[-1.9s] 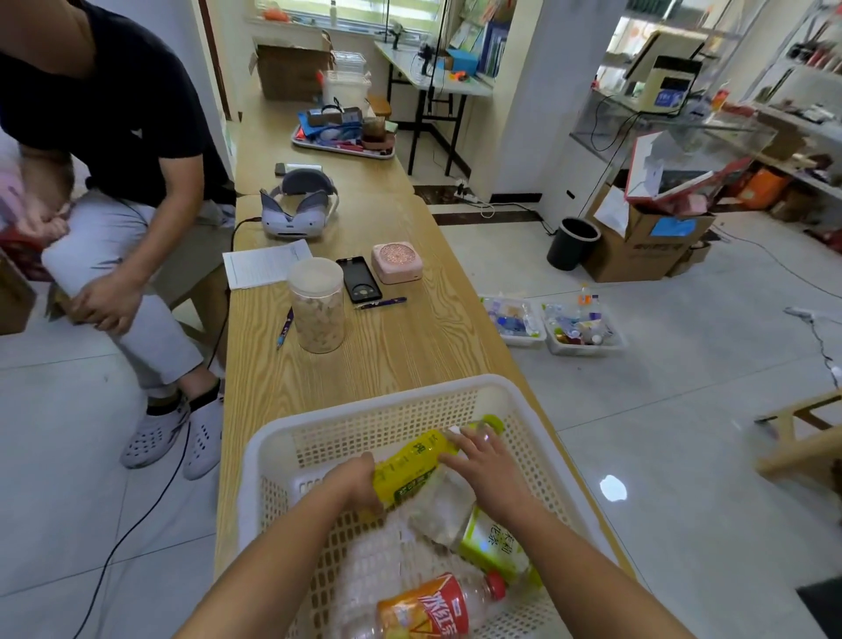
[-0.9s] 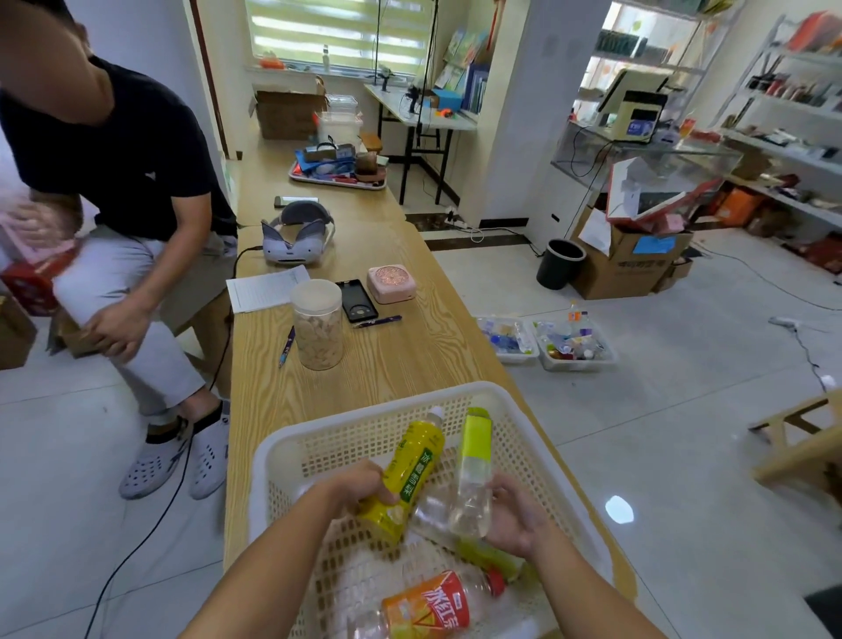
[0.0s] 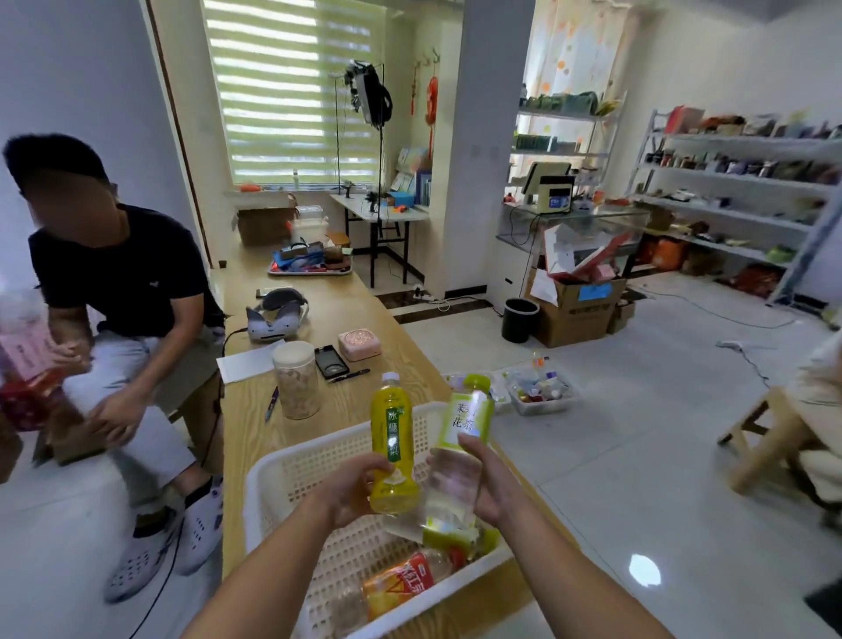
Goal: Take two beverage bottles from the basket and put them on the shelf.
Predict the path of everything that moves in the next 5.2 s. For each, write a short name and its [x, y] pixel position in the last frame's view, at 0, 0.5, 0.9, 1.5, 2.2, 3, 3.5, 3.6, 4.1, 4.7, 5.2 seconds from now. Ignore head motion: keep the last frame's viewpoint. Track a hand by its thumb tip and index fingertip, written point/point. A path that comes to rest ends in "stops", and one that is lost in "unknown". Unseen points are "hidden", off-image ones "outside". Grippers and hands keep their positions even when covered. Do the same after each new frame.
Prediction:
yellow drink bottle with white cap: [392, 445] [510, 443] outside hidden hidden hidden hidden hidden hidden hidden hidden
clear jasmine tea bottle with green cap: [459, 455] [579, 479] outside hidden hidden hidden hidden hidden hidden hidden hidden
left hand: [393, 473]/[401, 472] [503, 484]/[519, 472] outside unknown
right hand: [446, 438]/[433, 446] [573, 471]/[567, 464] outside unknown

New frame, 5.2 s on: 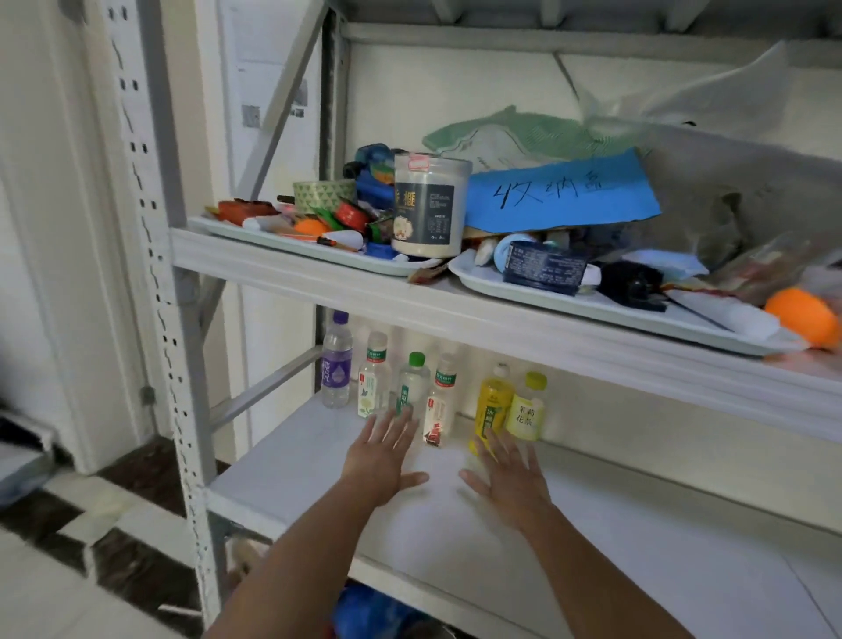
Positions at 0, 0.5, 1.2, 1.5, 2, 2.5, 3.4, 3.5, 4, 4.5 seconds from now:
left hand: [427, 469]/[415, 412] [51, 623]/[1, 525] unknown
right hand: [463, 466]/[476, 430] [81, 608]/[122, 507] unknown

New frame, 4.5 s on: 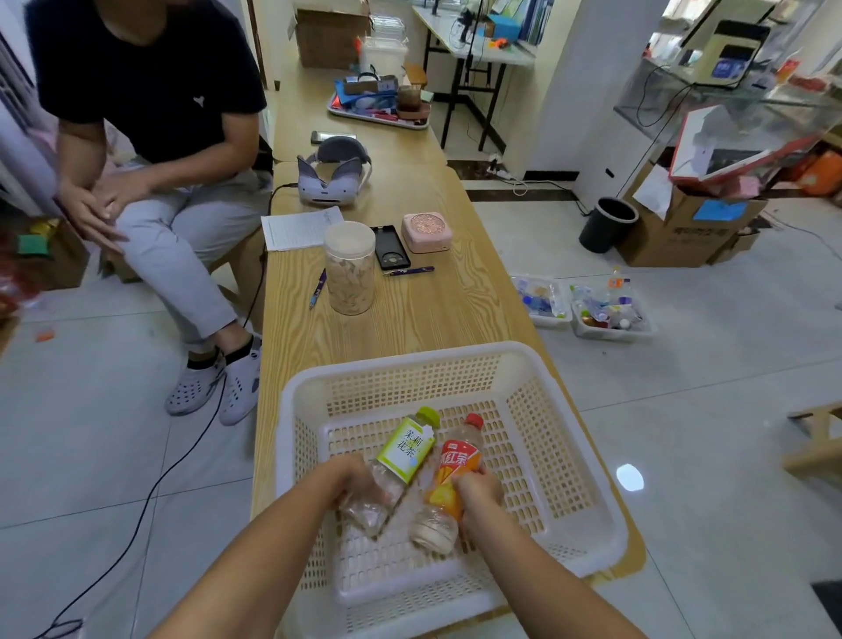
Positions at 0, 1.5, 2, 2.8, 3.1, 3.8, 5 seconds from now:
clear jasmine tea bottle with green cap: [395, 466] outside hidden hidden hidden hidden hidden
iced tea bottle with red-orange label: [450, 482] outside hidden hidden hidden hidden hidden
left hand: [391, 497]/[359, 476] outside unknown
right hand: [453, 479]/[467, 468] outside unknown

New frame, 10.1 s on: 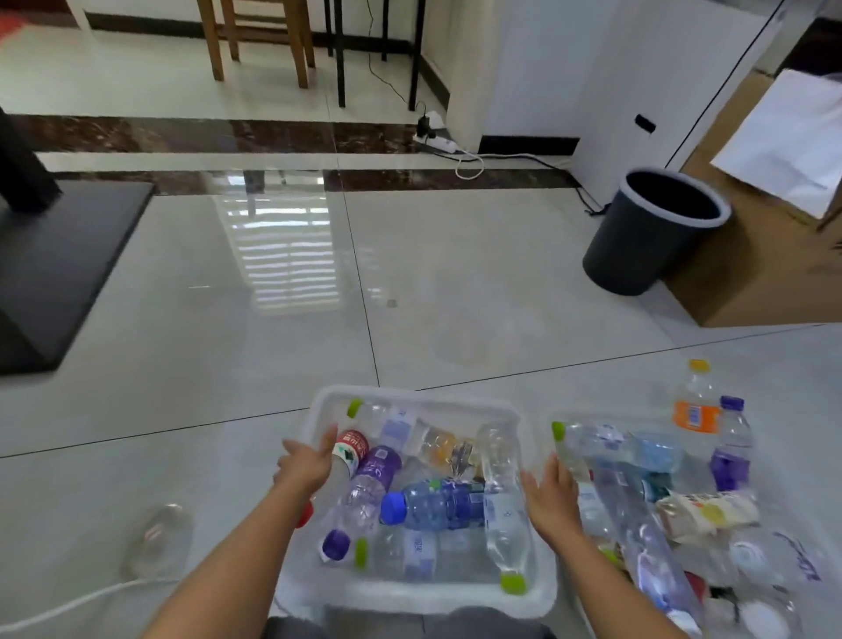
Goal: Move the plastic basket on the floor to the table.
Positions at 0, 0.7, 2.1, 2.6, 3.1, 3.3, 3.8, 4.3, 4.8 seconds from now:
white plastic basket of bottles: [421, 503] [405, 507] [465, 311] hidden hidden hidden hidden hidden hidden
left hand: [333, 425]/[283, 438] [331, 457]/[277, 455] [182, 169]/[154, 238] unknown
right hand: [524, 467]/[553, 452] [519, 483]/[547, 478] [736, 201]/[788, 253] unknown

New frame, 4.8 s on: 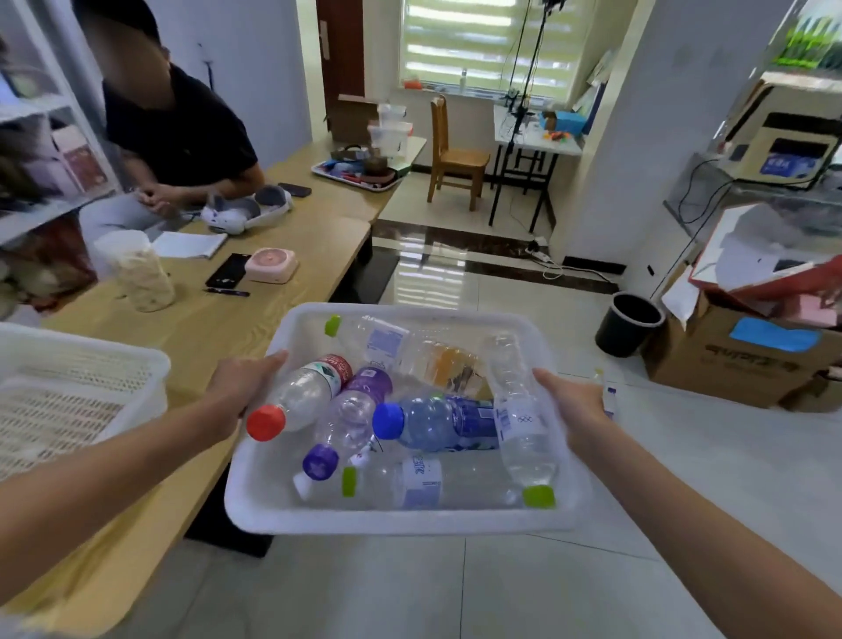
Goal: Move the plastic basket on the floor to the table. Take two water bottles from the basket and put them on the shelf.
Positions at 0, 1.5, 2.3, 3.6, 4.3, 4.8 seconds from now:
white plastic basket of bottles: [408, 422] outside outside outside stops
water bottle with red cap and red label: [303, 395] [303, 395] [303, 395] [33, 392] [13, 378] [81, 395]
water bottle with purple cap and purple label: [349, 420] [349, 420] [349, 420] [7, 413] [68, 363] [133, 406]
large white perforated basket: [68, 402] [68, 402] [43, 310] outside stops
left hand: [289, 352]/[281, 373] outside outside outside outside outside
right hand: [530, 367]/[550, 387] [18, 616]/[73, 636] [106, 412]/[98, 441] outside outside/[6, 318] [71, 337]/[35, 358]

